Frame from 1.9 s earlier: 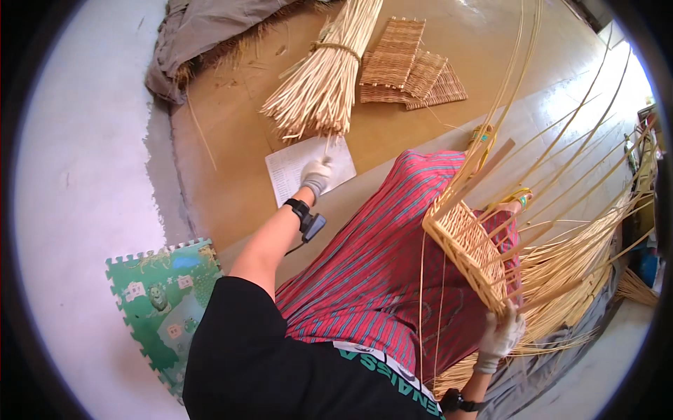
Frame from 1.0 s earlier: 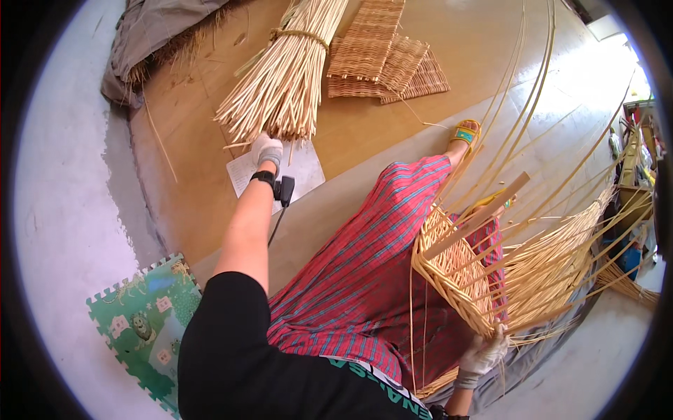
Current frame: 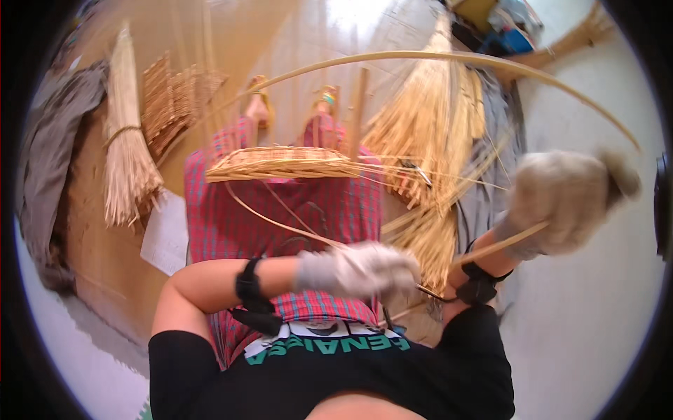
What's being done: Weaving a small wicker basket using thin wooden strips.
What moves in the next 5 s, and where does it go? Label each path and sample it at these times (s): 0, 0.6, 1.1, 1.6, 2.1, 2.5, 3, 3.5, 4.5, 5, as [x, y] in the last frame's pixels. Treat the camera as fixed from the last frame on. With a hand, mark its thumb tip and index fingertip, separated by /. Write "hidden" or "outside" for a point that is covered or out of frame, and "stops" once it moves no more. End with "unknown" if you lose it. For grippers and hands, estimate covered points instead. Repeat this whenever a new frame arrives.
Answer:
partly woven wicker basket: [284, 164] [284, 164] [284, 164] [284, 164] [285, 166] [286, 164] [285, 164] [288, 162] [293, 163] [268, 168]
thin wicker strip: [442, 56] [415, 137] [400, 141] [481, 131] [434, 187] [415, 196] [430, 173] [433, 155] [384, 173] [433, 158]
thin wicker strip: [494, 247] [392, 204] hidden hidden hidden hidden hidden hidden hidden hidden
left hand: [406, 280]/[412, 280] [343, 232]/[340, 238] [180, 214]/[180, 207] [137, 272]/[136, 266] [346, 197]/[355, 185] [334, 232]/[346, 219] [342, 197]/[339, 171] [345, 185]/[344, 164] [342, 205]/[341, 191] [322, 209]/[328, 196]
right hand: [601, 202]/[595, 230] [500, 159]/[506, 145] [464, 170]/[454, 158] [483, 149]/[483, 136] [415, 187]/[422, 188] [359, 202]/[364, 197] [364, 200]/[366, 177] [360, 189]/[359, 182] [383, 188]/[389, 181] [388, 203]/[388, 197]

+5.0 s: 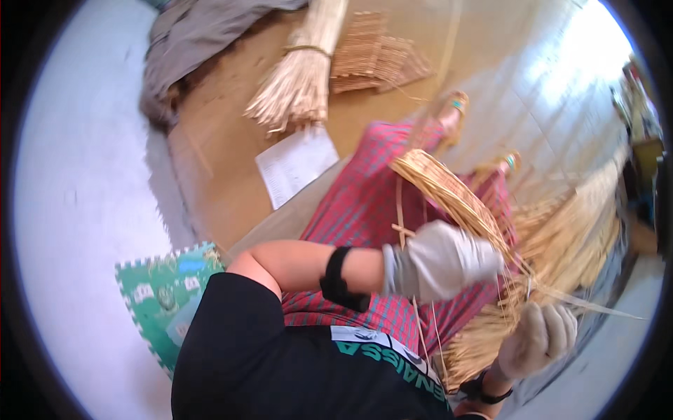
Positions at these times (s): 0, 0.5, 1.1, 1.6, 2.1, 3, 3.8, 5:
partly woven wicker basket: [452, 199] [435, 182] [428, 178] [451, 196] stops
thin wicker strip: [573, 300] [188, 175] [171, 204] [171, 204] hidden hidden hidden hidden
thin wicker strip: hidden hidden hidden [314, 136] [549, 411] [523, 321] [529, 304] [520, 194]
left hand: [470, 271]/[481, 263] [233, 223]/[234, 227] [262, 143]/[260, 148] [330, 156]/[336, 160] [474, 283]/[474, 292] [458, 270]/[472, 264] [484, 252]/[494, 233] [482, 255]/[492, 237]
right hand: [523, 310]/[528, 307] [446, 235]/[447, 223] [434, 233]/[433, 219] [418, 225]/[416, 216] unknown

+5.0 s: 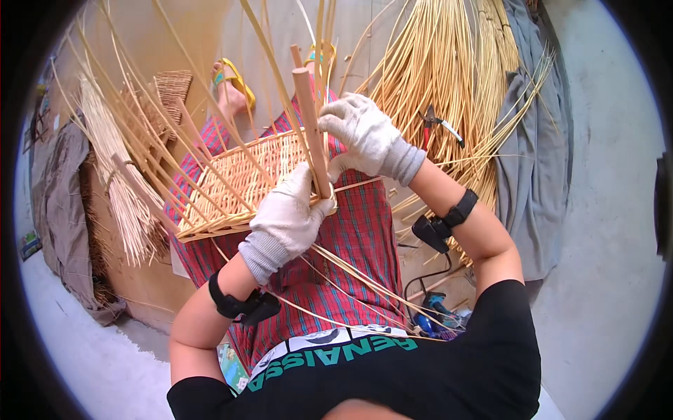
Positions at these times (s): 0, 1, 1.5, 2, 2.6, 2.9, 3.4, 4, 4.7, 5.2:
partly woven wicker basket: [252, 184] [279, 206] [271, 184] [266, 201] [265, 198] [264, 199] [257, 196] [254, 201] [253, 197] [253, 204]
left hand: [330, 202]/[323, 174] [273, 291]/[263, 268] [228, 236]/[224, 220] [235, 234]/[231, 223] [221, 241]/[227, 224] [222, 242]/[227, 226] [230, 237]/[231, 225] [227, 233]/[228, 224] [228, 238]/[229, 229] [226, 247]/[227, 234]
right hand: [334, 162]/[316, 129] [344, 227]/[351, 224] [297, 219]/[294, 205] [141, 193]/[140, 130] [379, 213]/[376, 210] [298, 251]/[301, 243] [209, 210]/[178, 177] [228, 228]/[202, 199] [232, 228]/[234, 218] [277, 294]/[270, 264]

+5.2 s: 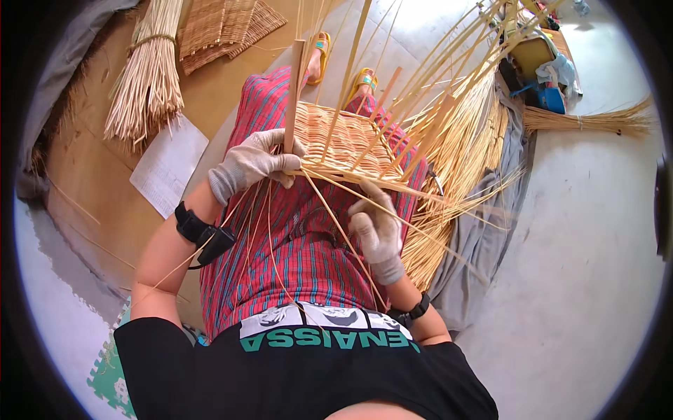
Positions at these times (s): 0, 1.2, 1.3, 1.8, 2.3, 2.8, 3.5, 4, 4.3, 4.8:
partly woven wicker basket: [342, 145] [336, 130] [333, 129] [336, 129] [337, 129] [331, 129] [333, 126] [332, 124] [333, 123] [343, 122]
left hand: [302, 161]/[301, 153] [332, 155]/[348, 138] [331, 157]/[347, 141] [325, 155]/[347, 129] [337, 157]/[366, 138] [350, 163]/[366, 150] [338, 155]/[366, 128] [357, 148]/[375, 130] [376, 143]/[379, 138] [372, 159]/[379, 140]
right hand: [356, 216]/[362, 189] [337, 33]/[329, 50] [335, 28]/[327, 43] [420, 129]/[433, 115] [399, 135]/[409, 118] [360, 106]/[374, 104] [396, 83]/[436, 42] [371, 173]/[388, 160] [383, 166]/[382, 159] [373, 137]/[402, 91]

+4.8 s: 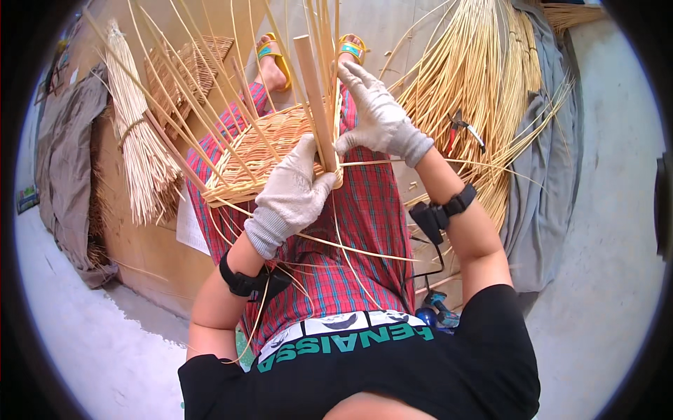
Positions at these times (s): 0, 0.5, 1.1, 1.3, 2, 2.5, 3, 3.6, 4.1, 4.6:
partly woven wicker basket: [276, 152] [284, 186] [297, 170] [298, 166] [316, 162] [307, 167] [291, 162] [299, 164] [300, 166] [294, 166]
left hand: [331, 172]/[328, 146] [279, 260]/[260, 232] [248, 192]/[241, 176] [251, 190]/[244, 171] [257, 189]/[254, 167] [266, 197]/[251, 190] [261, 193]/[260, 176] [268, 194]/[273, 178] [253, 188]/[258, 180] [253, 188]/[256, 185]
right hand: [334, 136]/[335, 66] [345, 169]/[345, 145] [302, 220]/[290, 202] [296, 211]/[295, 196] [246, 168]/[211, 139] [262, 175]/[254, 164] [197, 98]/[176, 79] [182, 84]/[193, 67] [366, 200]/[367, 210] [308, 175]/[329, 160]

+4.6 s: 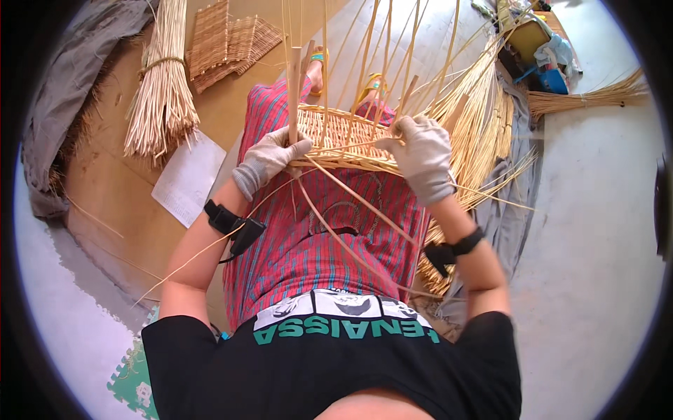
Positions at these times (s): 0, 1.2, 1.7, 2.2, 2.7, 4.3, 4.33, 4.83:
left hand: [312, 142]/[307, 144] [291, 138]/[296, 140] [323, 149]/[339, 137] [317, 150]/[333, 137] [318, 157]/[336, 132] [354, 160]/[374, 142] [362, 160]/[382, 144] [369, 156]/[371, 149]
right hand: [375, 143]/[393, 138] [333, 177]/[346, 130] [366, 150]/[363, 135] [369, 165]/[370, 153] [386, 134]/[390, 114] [415, 146]/[425, 125] [416, 149]/[424, 129] [389, 154]/[400, 132]

